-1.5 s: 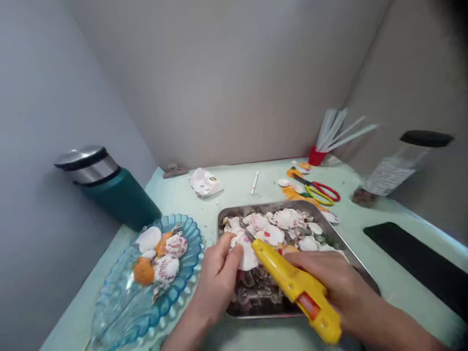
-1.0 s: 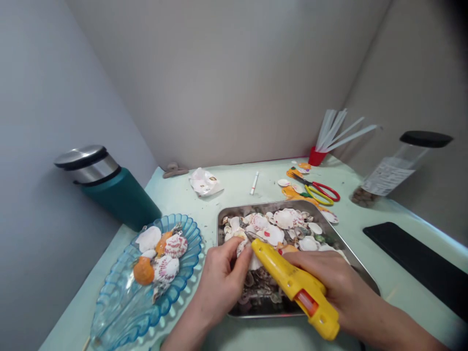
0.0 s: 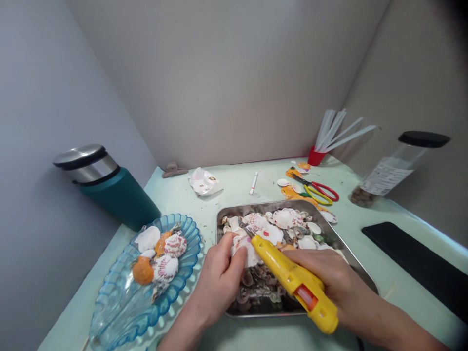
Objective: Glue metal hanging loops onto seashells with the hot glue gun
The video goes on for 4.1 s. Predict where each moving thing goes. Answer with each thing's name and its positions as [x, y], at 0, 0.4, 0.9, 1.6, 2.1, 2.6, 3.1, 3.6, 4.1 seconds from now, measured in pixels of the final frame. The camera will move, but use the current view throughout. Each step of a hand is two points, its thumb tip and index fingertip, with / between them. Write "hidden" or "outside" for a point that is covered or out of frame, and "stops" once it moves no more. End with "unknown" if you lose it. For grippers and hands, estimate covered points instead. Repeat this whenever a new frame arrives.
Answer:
yellow hot glue gun: [295, 279] [295, 274] [294, 282] [294, 278] [295, 276] [293, 280] [293, 276] [294, 276] [319, 249]
white scallop shell with pink spots: [246, 251] [245, 248] [241, 247] [242, 249] [240, 247] [244, 252] [244, 249] [244, 248] [255, 259]
left hand: [244, 245]/[241, 259] [246, 243]/[239, 263] [245, 238]/[241, 256] [241, 240]/[239, 257] [237, 238]/[239, 255] [244, 242]/[241, 262] [241, 240]/[241, 262] [241, 240]/[242, 259] [250, 250]/[246, 270]
right hand: [289, 287]/[282, 273] [288, 280]/[284, 271] [289, 287]/[277, 263] [288, 280]/[277, 262] [289, 278]/[281, 267] [289, 286]/[277, 262] [287, 283]/[281, 269] [288, 283]/[278, 267] [292, 255]/[294, 250]

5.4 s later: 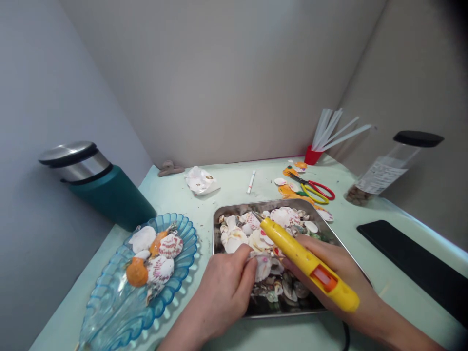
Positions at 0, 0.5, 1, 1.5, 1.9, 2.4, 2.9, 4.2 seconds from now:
yellow hot glue gun: [307, 261] [329, 235] [312, 238] [307, 238] [300, 244] [309, 241] [298, 238] [296, 246]
white scallop shell with pink spots: [261, 266] [252, 253] [252, 250] [252, 250] [251, 250] [246, 245] [242, 241] [242, 240]
left hand: [254, 260]/[250, 279] [248, 249]/[249, 266] [248, 247]/[252, 264] [250, 250]/[252, 262] [250, 250]/[252, 259] unknown
right hand: [290, 265]/[286, 263] [298, 245]/[299, 246] [284, 253]/[283, 248] [277, 250]/[276, 250] [274, 258]/[273, 254] [288, 261]/[285, 262] [283, 257]/[296, 280] [279, 261]/[274, 254]

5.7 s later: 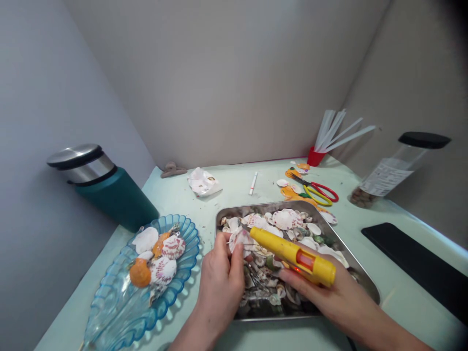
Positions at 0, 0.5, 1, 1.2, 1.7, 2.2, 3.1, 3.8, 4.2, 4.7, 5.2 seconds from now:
left hand: [241, 242]/[239, 247] [241, 242]/[240, 251] [240, 242]/[241, 255] [239, 242]/[241, 249] [240, 242]/[240, 255] stops

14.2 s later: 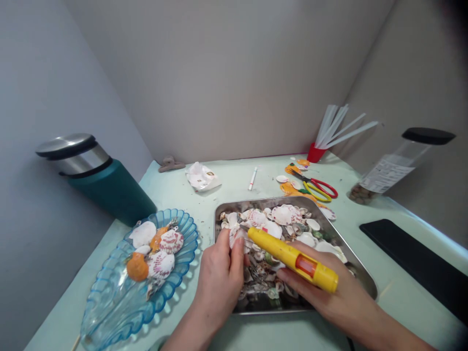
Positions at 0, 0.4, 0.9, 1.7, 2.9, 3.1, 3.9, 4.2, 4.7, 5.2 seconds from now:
right hand: [277, 269]/[280, 270] [278, 268]/[278, 268] [276, 268]/[276, 267] [278, 267]/[279, 261] [279, 267]/[278, 261] [279, 269]/[280, 266] [280, 267]/[278, 260] [280, 267]/[276, 254] [279, 270]/[280, 267] [280, 267]/[277, 256]

